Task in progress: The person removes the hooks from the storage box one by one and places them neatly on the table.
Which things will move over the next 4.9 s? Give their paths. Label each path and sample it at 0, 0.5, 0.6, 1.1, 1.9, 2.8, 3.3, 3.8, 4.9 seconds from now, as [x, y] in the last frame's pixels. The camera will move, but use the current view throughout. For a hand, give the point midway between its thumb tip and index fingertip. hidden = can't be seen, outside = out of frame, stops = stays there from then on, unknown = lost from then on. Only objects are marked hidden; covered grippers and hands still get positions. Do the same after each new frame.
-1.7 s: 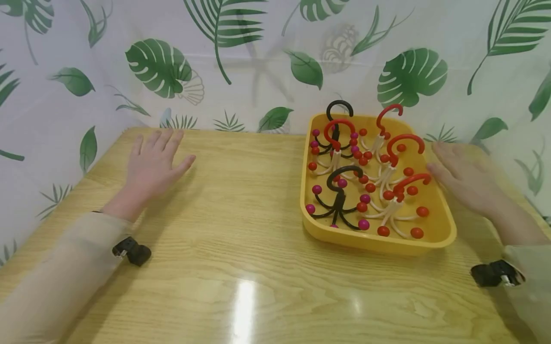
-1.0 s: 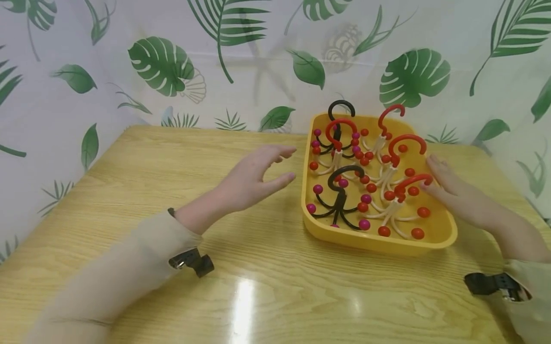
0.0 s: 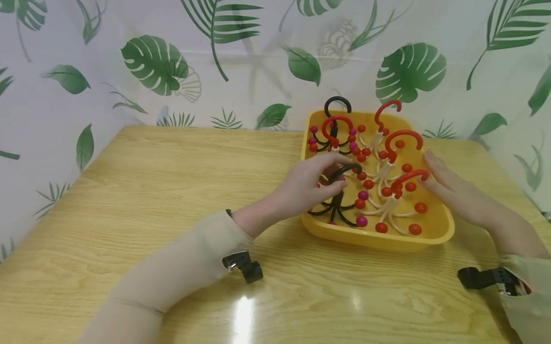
black multi-prong hook with magenta balls: [337, 198] [340, 196] [338, 195] [337, 170] [280, 127] [275, 124] [278, 125] stops
left hand: [352, 175] [358, 172] [362, 168] [358, 133] [295, 92] [286, 97] [287, 102] [290, 100] [318, 86]

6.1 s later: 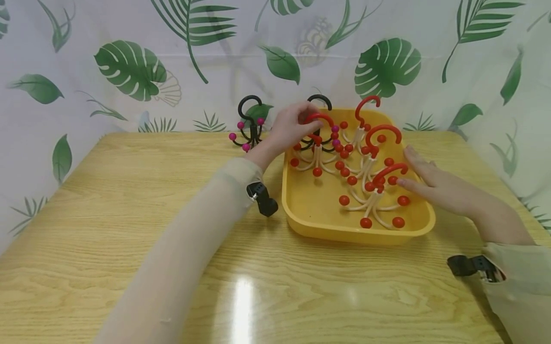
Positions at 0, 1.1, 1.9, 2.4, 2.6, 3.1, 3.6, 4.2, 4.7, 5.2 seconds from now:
red and cream multi-prong hook: [318, 146] [309, 120] [244, 115] [208, 115] [202, 117] [197, 124] [201, 127] stops
left hand: [326, 125] [323, 91] [255, 79] [219, 84] [211, 88] [205, 99] [210, 104] [212, 104] [227, 79] [317, 107]

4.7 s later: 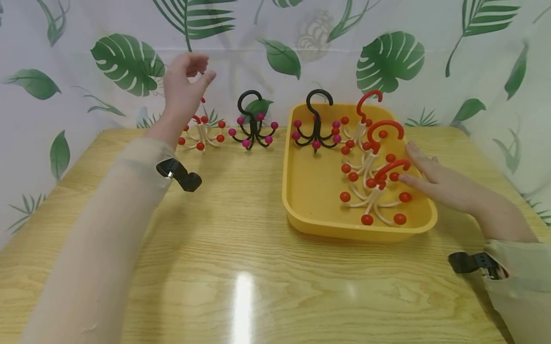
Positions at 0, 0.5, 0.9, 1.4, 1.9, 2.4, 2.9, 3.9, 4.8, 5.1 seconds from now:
red and cream multi-prong hook: [378, 189] [378, 189] [378, 189] [378, 189] [378, 190] [383, 191] [388, 179] [274, 134] [205, 152] [198, 153]
left hand: [226, 74] [318, 103] [354, 145] [379, 175] [390, 180] [395, 178] [394, 155] [284, 102] [216, 130] [208, 132]

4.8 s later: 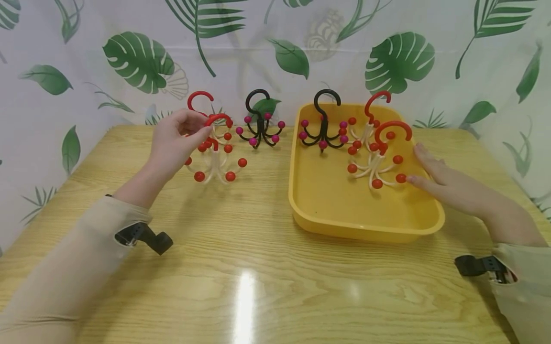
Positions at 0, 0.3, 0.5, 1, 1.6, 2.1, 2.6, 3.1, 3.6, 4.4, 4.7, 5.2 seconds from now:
red and cream multi-prong hook: [214, 150] [208, 151] [204, 152] stops
left hand: [224, 129] [216, 130] [212, 130] [209, 131] [203, 136] [201, 138] [202, 127] [258, 108] [343, 116] [385, 135] [384, 141] [389, 144]

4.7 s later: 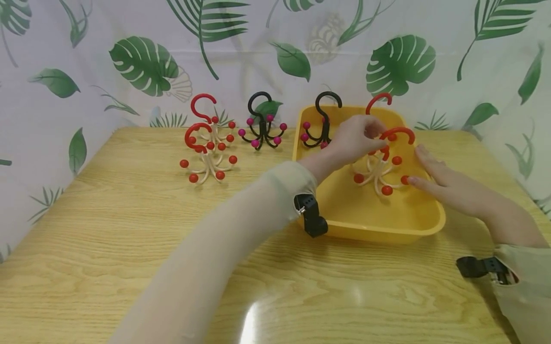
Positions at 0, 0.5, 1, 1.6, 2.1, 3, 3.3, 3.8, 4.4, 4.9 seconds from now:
red and cream multi-prong hook: [384, 160] [387, 164] [380, 152] [324, 137] [276, 130] [260, 152] [260, 153] [262, 156] [262, 157] [261, 165]
left hand: [385, 143] [390, 145] [385, 127] [328, 107] [281, 103] [263, 132] [263, 135] [262, 140] [262, 143] [276, 116]

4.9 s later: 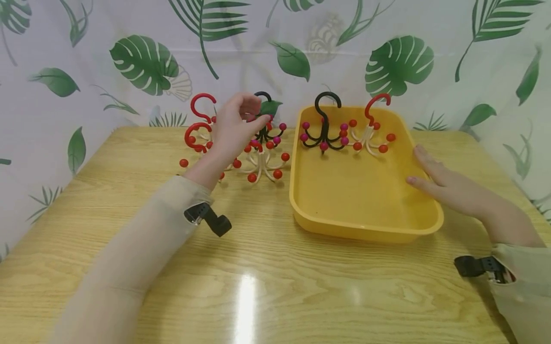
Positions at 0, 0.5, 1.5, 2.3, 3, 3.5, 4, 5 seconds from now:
black multi-prong hook with magenta balls: [325, 123] [325, 123] [325, 125] [330, 120] [293, 148] [241, 176] [210, 186] [204, 186]
left hand: [276, 115] [320, 98] [331, 108] [337, 97] [304, 113] [248, 144] [215, 157] [204, 166]

